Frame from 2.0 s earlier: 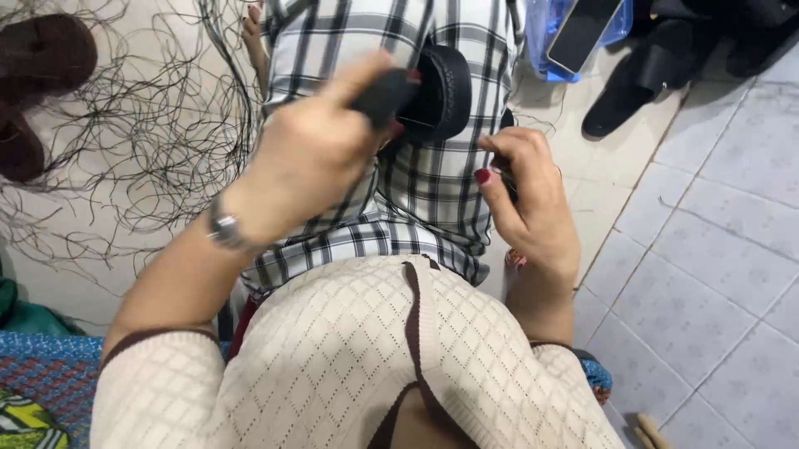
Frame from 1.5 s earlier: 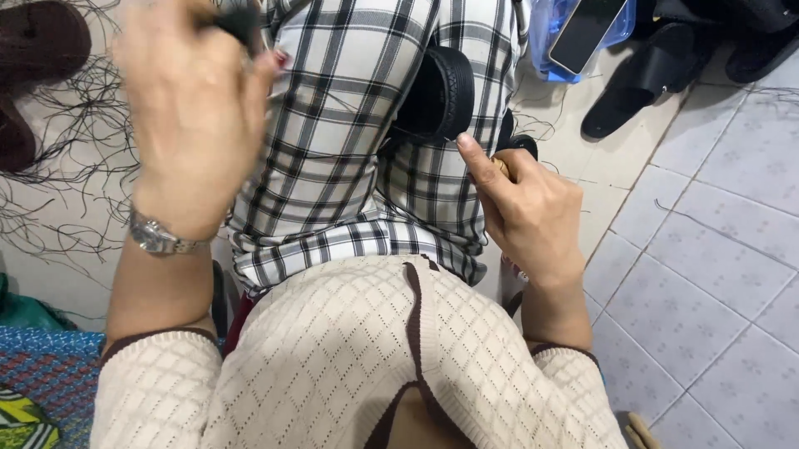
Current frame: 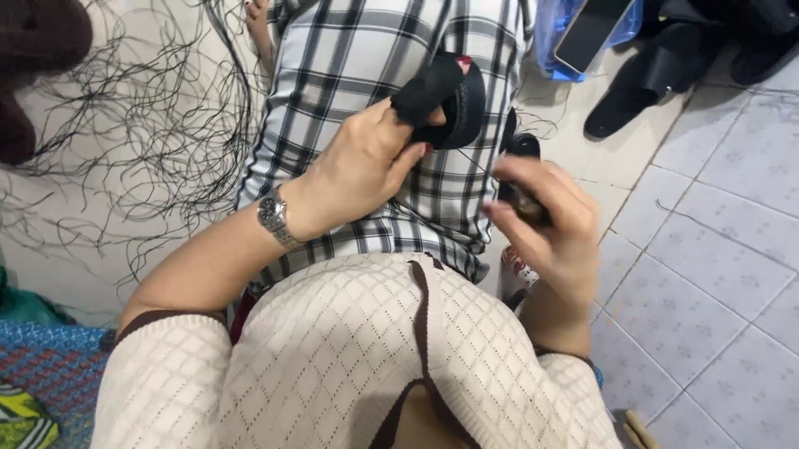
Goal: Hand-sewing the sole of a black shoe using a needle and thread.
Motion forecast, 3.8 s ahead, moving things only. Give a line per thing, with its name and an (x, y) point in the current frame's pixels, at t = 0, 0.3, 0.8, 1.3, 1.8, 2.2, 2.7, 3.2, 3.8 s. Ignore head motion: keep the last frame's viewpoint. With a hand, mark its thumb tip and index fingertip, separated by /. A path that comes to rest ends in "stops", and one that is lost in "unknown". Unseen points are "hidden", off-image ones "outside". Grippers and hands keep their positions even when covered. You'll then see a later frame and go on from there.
wooden-handled sewing awl: (522, 202) (518, 187) (532, 186) (659, 190) (496, 150) (506, 148) (501, 167) (486, 159) (472, 173)
black sewing thread: (473, 162) (468, 159) (469, 171) (562, 154) (437, 138) (394, 122) (423, 137) (428, 142) (435, 148)
left hand: (432, 140)/(423, 142) (443, 146)/(417, 150) (426, 156)/(415, 153) (140, 9)/outside (429, 131)/(382, 130) (367, 106)/(337, 133) (429, 159)/(399, 109) (445, 138)/(419, 91) (409, 168)/(415, 160)
right hand: (488, 199)/(491, 167) (471, 188)/(485, 175) (497, 189)/(490, 187) (645, 154)/(647, 151) (460, 126)/(503, 72) (471, 152)/(495, 91) (503, 160)/(468, 141) (482, 160)/(465, 130) (469, 165)/(471, 164)

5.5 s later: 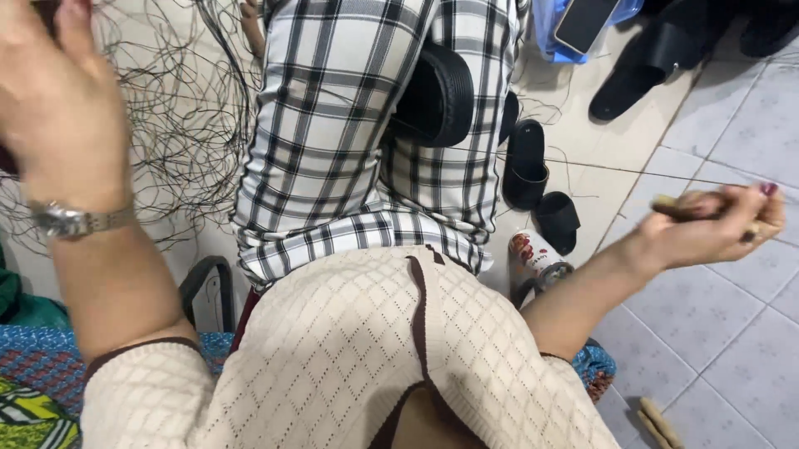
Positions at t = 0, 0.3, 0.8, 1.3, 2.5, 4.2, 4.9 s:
black shoe with stitched sole: (434, 96) (434, 96) (449, 78) (440, 102) (440, 102) (440, 102) (449, 90)
wooden-handled sewing awl: (705, 215) (511, 176) (489, 157) (505, 170) (482, 178) (721, 205) (496, 158)
black sewing thread: (587, 166) (451, 144) (443, 126) (321, 98) (428, 152) (609, 166) (446, 136)
left hand: outside (410, 143)/(382, 140) (438, 101)/(393, 123) (149, 16)/(90, 61) (407, 188)/(378, 170) (115, 8)/(75, 1) (432, 115)/(406, 133)
right hand: (747, 189)/(758, 199) (492, 156)/(516, 132) (456, 136)/(457, 150) (496, 180)/(478, 156) (478, 177)/(479, 168) (715, 183)/(724, 184) (457, 149)/(461, 159)

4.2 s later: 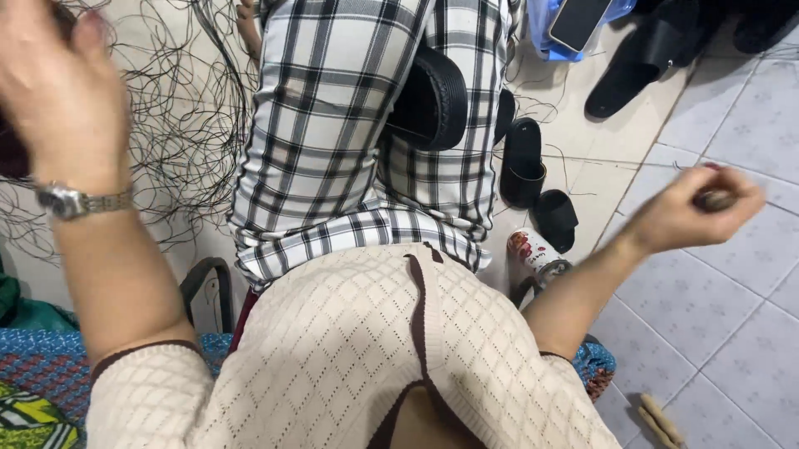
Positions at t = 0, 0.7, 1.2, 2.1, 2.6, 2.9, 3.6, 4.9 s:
black shoe with stitched sole: (431, 100) (440, 87) (439, 69) (429, 90) (450, 85) (444, 82) (427, 108) (427, 108)
wooden-handled sewing awl: (712, 200) (489, 155) (469, 124) (496, 160) (490, 142) (468, 141) (475, 180) (634, 207)
black sewing thread: (599, 161) (439, 133) (420, 118) hidden hidden hidden (434, 160) (540, 162)
left hand: (106, 8)/(66, 1) (424, 113)/(398, 131) (398, 121)/(388, 143) (402, 159)/(355, 91) (447, 122)/(406, 96) (430, 135)/(410, 90) (418, 192)/(424, 172) (230, 65)/(186, 105)
right hand: (705, 179)/(714, 179) (450, 146)/(454, 157) (436, 117)/(450, 88) (488, 159)/(456, 134) (481, 157)/(458, 119) (460, 151)/(457, 127) (474, 183)/(454, 164) (607, 171)/(615, 167)

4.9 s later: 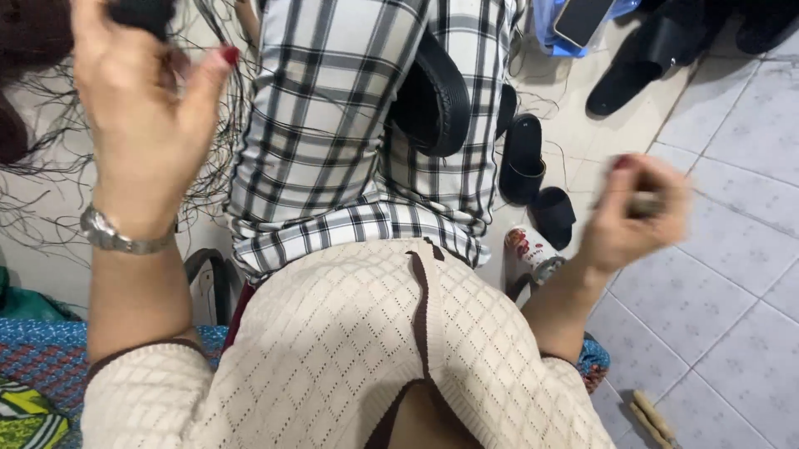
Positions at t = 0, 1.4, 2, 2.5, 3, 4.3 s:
black shoe with stitched sole: (432, 100) (432, 100) (432, 100) (432, 100) (438, 86) (454, 99)
wooden-handled sewing awl: (642, 203) (501, 201) (458, 200) (773, 237) (489, 164) (508, 170)
black sewing thread: (549, 156) (458, 169) (406, 178) (578, 189) (439, 140) hidden
left hand: (232, 50)/(185, 91) (377, 137)/(367, 144) (387, 155)/(380, 165) (211, 59)/(193, 95) (427, 121)/(392, 142) (465, 114)/(426, 104)
right hand: (614, 166)/(624, 162) (468, 216)/(476, 185) (437, 196)/(423, 185) (753, 204)/outside (447, 145)/(451, 159) (513, 185)/(473, 137)

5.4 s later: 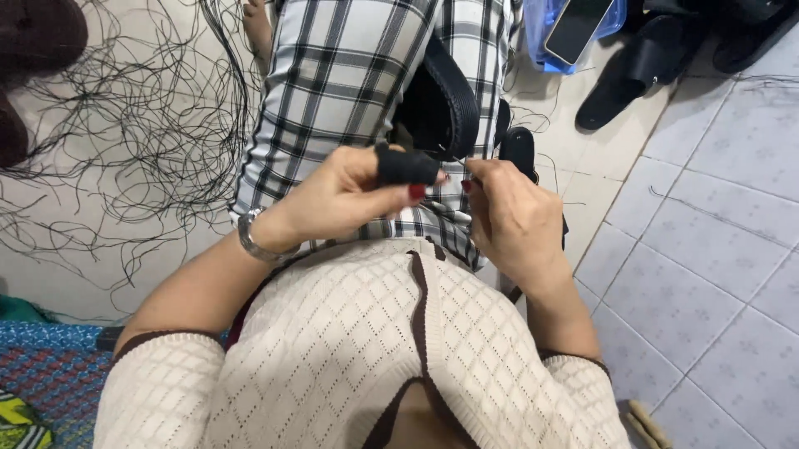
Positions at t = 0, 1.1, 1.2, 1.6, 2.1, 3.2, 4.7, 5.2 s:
wooden-handled sewing awl: (476, 178) (530, 183) (506, 196) (507, 210) (759, 223) (465, 250) (486, 151) (475, 176)
black sewing thread: (449, 163) (475, 179) (444, 181) (435, 195) (609, 170) (437, 204) hidden (422, 169)
left hand: (425, 193)/(441, 173) (443, 159)/(431, 148) (417, 172)/(412, 165) (406, 192)/(408, 181) (88, 26)/outside (463, 179)/(419, 164) (469, 152)/(410, 122) (393, 207)/(378, 207)
right hand: (477, 180)/(467, 166) (495, 195)/(497, 191) (481, 199)/(467, 190) (483, 213)/(465, 205) (776, 195)/(744, 200) (443, 257)/(428, 247) (476, 155)/(463, 139) (480, 184)/(471, 171)

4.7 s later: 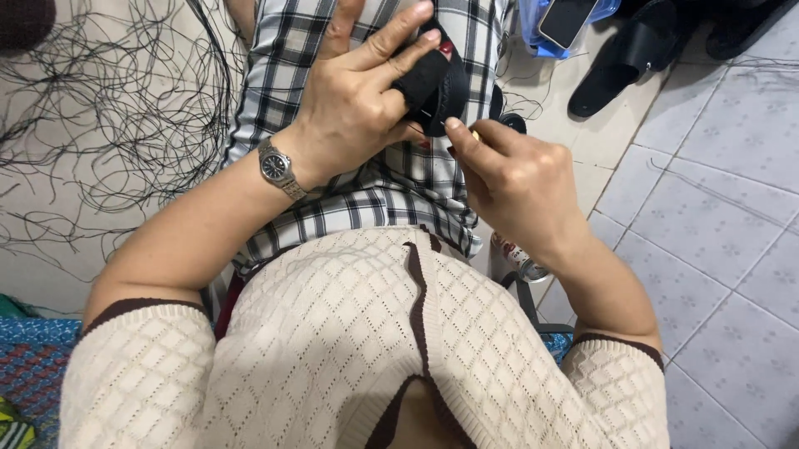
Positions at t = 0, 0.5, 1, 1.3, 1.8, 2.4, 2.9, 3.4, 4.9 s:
black shoe with stitched sole: (443, 85) (428, 89) (428, 89) (428, 89) (428, 89) (434, 85) (425, 90) (433, 91) (420, 96)
wooden-handled sewing awl: (473, 135) (462, 161) (458, 163) (497, 179) (485, 171) (464, 151) (455, 163) (504, 192) (710, 179)
black sewing thread: hidden (408, 154) (417, 141) (432, 156) (374, 116) (397, 131) (415, 142) (447, 168) (572, 146)
left hand: (455, 136)/(395, 105) (377, 194)/(362, 194) (401, 153)/(406, 134) (416, 176)/(428, 164) (368, 131)/outside (433, 154)/(427, 89) (404, 147)/(403, 127) (420, 159)/(397, 162) (112, 6)/outside
right hand: (463, 140)/(449, 122) (467, 170)/(458, 156) (462, 167)/(455, 156) (517, 208)/(470, 155) (482, 169)/(455, 147) (451, 155)/(447, 136) (460, 167)/(451, 158) (460, 185)/(460, 172) (698, 160)/(718, 157)

